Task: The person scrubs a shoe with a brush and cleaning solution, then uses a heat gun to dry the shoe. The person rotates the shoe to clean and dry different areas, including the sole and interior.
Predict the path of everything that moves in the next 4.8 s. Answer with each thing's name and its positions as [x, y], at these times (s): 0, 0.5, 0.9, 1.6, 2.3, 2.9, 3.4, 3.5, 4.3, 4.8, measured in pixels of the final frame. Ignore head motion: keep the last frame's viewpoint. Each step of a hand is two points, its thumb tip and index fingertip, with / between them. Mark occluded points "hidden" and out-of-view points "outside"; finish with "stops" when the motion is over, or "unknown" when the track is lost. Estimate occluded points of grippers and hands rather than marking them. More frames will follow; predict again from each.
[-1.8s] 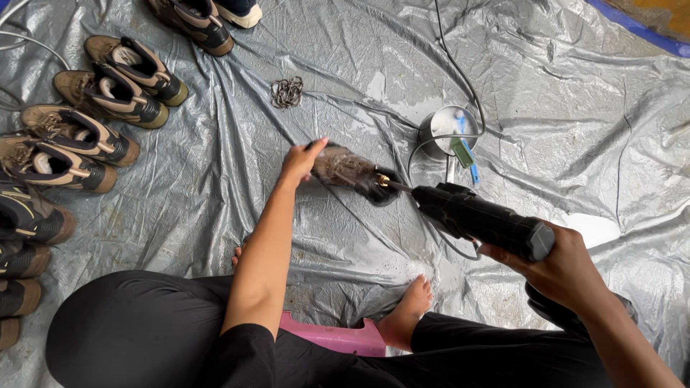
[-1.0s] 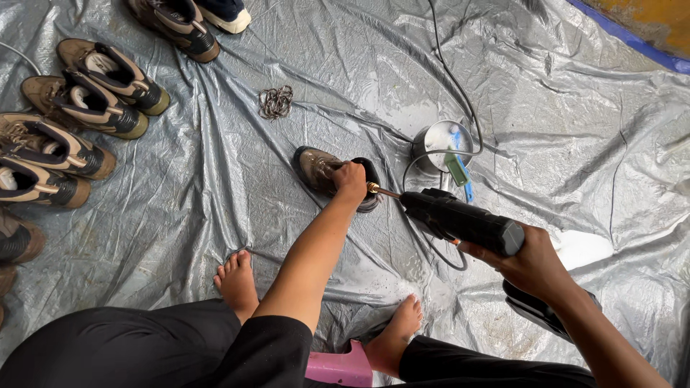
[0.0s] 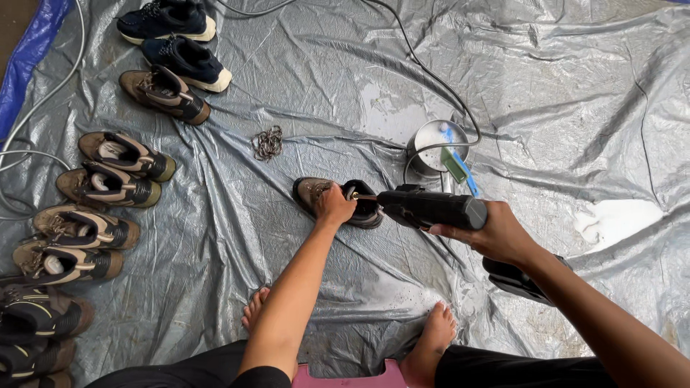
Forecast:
brown hiking boot without laces: [336, 202] [337, 197] [339, 196] [283, 172] [275, 168] [272, 187] [268, 187] [266, 184] [266, 178] [271, 184]
black cordless pressure washer gun: [433, 210] [431, 205] [428, 212] [401, 212] [389, 218] [383, 231] [386, 227] [387, 228] [387, 229] [399, 220]
left hand: [355, 199]/[343, 195] [322, 189]/[292, 191] [326, 189]/[302, 190] [260, 159]/[249, 154] [251, 154]/[235, 142] [248, 170]/[232, 159] [241, 174]/[223, 166] [241, 172]/[221, 165] [241, 162]/[221, 153] [261, 169]/[233, 152]
right hand: [439, 233]/[457, 227] [441, 225]/[453, 226] [437, 229]/[447, 231] [427, 214]/[409, 233] [421, 222]/[392, 241] [417, 232]/[389, 251] [418, 232]/[391, 249] [418, 232]/[392, 251] [420, 230]/[394, 245] [428, 227]/[407, 239]

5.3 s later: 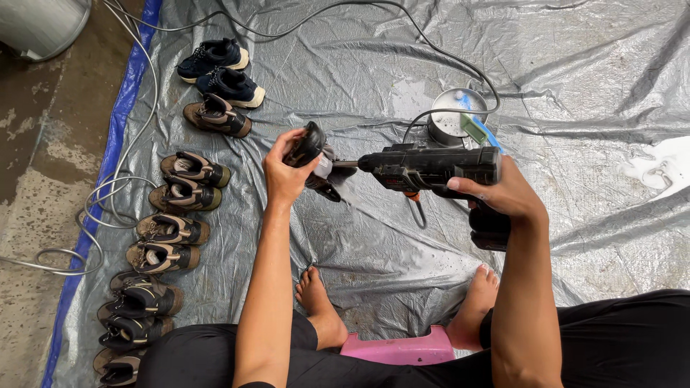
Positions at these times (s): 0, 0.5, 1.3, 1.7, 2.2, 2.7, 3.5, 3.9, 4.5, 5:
brown hiking boot without laces: [317, 162] [327, 165] [315, 168] [316, 166] [336, 183] [333, 186] [322, 189] [308, 157] [305, 147] [305, 148]
black cordless pressure washer gun: [433, 169] [442, 174] [446, 171] [456, 167] [444, 180] [433, 190] [420, 176] [427, 173] [417, 177] [414, 183]
left hand: [323, 155]/[304, 128] [331, 162]/[315, 135] [306, 153]/[288, 147] [309, 155]/[289, 147] [329, 180]/[313, 163] [324, 184]/[308, 165] [302, 183]/[295, 180] [283, 155]/[278, 149] [279, 145]/[269, 131] [270, 136]/[269, 131]
right hand: [448, 185]/[459, 187] [455, 196]/[478, 194] [452, 193]/[491, 194] [464, 189]/[485, 189] [449, 199]/[493, 194] [435, 211]/[462, 205] [425, 192]/[444, 196] [450, 177]/[441, 188] [447, 179]/[424, 193] [442, 182]/[419, 198]

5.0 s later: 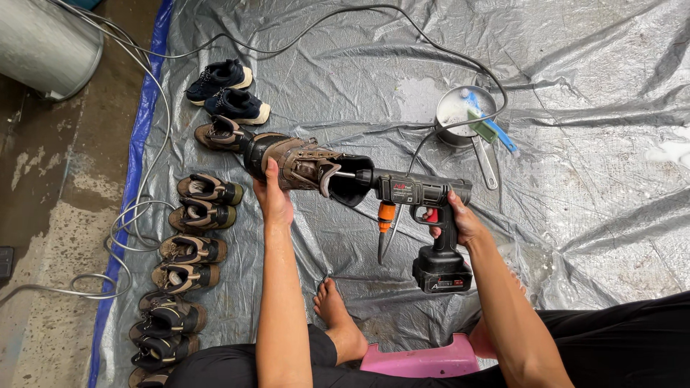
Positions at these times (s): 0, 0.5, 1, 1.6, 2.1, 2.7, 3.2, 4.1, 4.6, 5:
brown hiking boot without laces: [306, 167] [304, 167] [317, 175] [333, 162] [304, 177] [288, 180] [285, 167] [328, 173] [349, 187] [356, 195]
black cordless pressure washer gun: [420, 191] [431, 176] [439, 178] [434, 174] [429, 174] [417, 182] [448, 175] [434, 186] [462, 186] [453, 199]
left hand: [270, 159]/[269, 154] [288, 153]/[279, 155] [316, 158]/[295, 141] [347, 164]/[334, 136] [256, 169]/[267, 166] [235, 176]/[250, 163] [250, 162]/[247, 156] [329, 159]/[303, 140] [340, 171]/[321, 152] [343, 180]/[334, 159]
right hand: [450, 189]/[427, 206] [455, 182]/[451, 188] [455, 201]/[465, 196] [449, 191]/[465, 191] [442, 191]/[448, 190] [437, 198]/[443, 204] [471, 197]/[485, 191] [446, 205]/[469, 205] [470, 218]/[509, 212] [465, 234]/[502, 220]

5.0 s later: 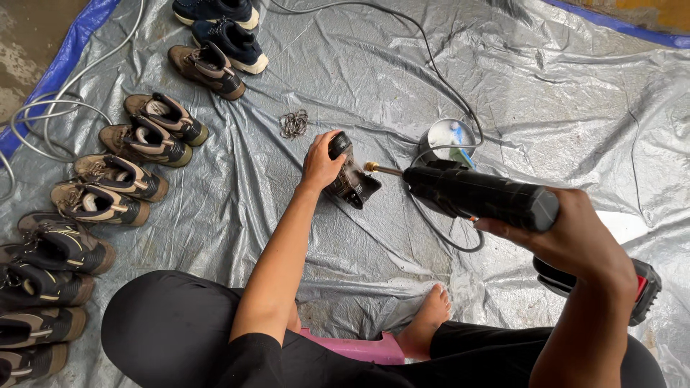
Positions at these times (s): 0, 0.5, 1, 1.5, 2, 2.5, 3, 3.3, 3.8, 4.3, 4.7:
brown hiking boot without laces: [349, 174] [338, 170] [326, 168] [331, 166] [336, 167] [335, 168] [339, 162] [335, 154] [356, 175] [376, 141] [378, 129]
black cordless pressure washer gun: [480, 195] [460, 198] [438, 187] [433, 181] [448, 195] [451, 193] [466, 187] [482, 195] [461, 192] [444, 190] [438, 190]
left hand: [343, 155]/[341, 132] [317, 159]/[316, 136] [306, 159]/[292, 140] [311, 158]/[302, 134] [310, 160]/[315, 132] [307, 144]/[313, 129] [329, 139]/[324, 135] [340, 145]/[326, 138] [326, 122]/[336, 125] [342, 86]/[346, 81] [350, 80]/[353, 72]
right hand: [483, 228]/[516, 224] [463, 228]/[500, 226] [441, 216]/[479, 218] [437, 209]/[472, 213] [454, 220]/[487, 224] [456, 219]/[490, 222] [473, 214]/[491, 213] [486, 218]/[508, 221] [462, 205]/[479, 211] [437, 204]/[449, 206] [433, 205]/[447, 208]

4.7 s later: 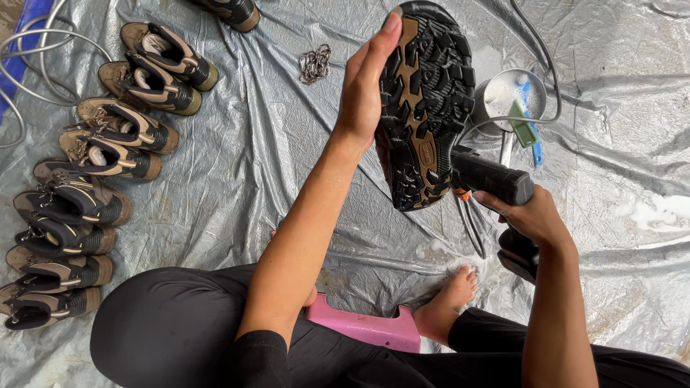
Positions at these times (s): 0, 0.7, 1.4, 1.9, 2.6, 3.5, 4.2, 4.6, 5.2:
brown hiking boot without laces: [424, 106] [406, 113] [355, 119] [361, 127] [357, 137] [367, 137] [363, 131] [361, 135] [363, 149]
black cordless pressure washer gun: [488, 177] [491, 179] [531, 186] [529, 207] [510, 218] [541, 229] [535, 163] [525, 158] [566, 184]
left hand: [391, 34]/[396, 11] [341, 20]/[348, 11] [336, 83]/[342, 96] [341, 107]/[339, 110] [332, 115]/[315, 96] [335, 105]/[338, 90] [347, 105]/[338, 84] [334, 113]/[340, 85] [365, 133]/[335, 102]
right hand: [479, 196]/[496, 199] [479, 202]/[495, 199] [534, 224]/[558, 224] [537, 249]/[568, 248] [522, 256]/[547, 256] [550, 274]/[592, 287] [549, 205]/[564, 181] [540, 197]/[550, 172] [581, 229]/[589, 202]

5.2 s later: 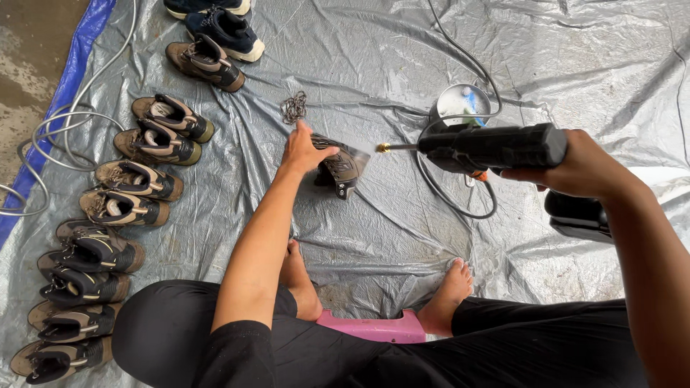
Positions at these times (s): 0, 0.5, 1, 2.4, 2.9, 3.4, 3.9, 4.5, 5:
brown hiking boot without laces: [340, 165] [352, 172] [344, 162] [337, 151] [336, 148] [334, 151] [335, 151] [336, 145] [344, 142]
black cordless pressure washer gun: [491, 149] [504, 163] [488, 171] [472, 177] [480, 160] [480, 155] [483, 158] [472, 150] [465, 155]
left hand: [338, 150]/[310, 131] [332, 150]/[311, 157] [328, 163]/[321, 194] [333, 172]/[309, 164] [327, 167]/[318, 175] [325, 169]/[318, 177] [327, 172]/[317, 177] [324, 148]/[308, 123] [316, 132]/[321, 95]
right hand: [510, 180]/[513, 160] [527, 199]/[524, 176] [512, 204]/[522, 189] [495, 203]/[513, 190] [499, 191]/[507, 173] [494, 185]/[499, 158] [499, 186]/[513, 171] [492, 180]/[499, 163] [483, 185]/[494, 171]

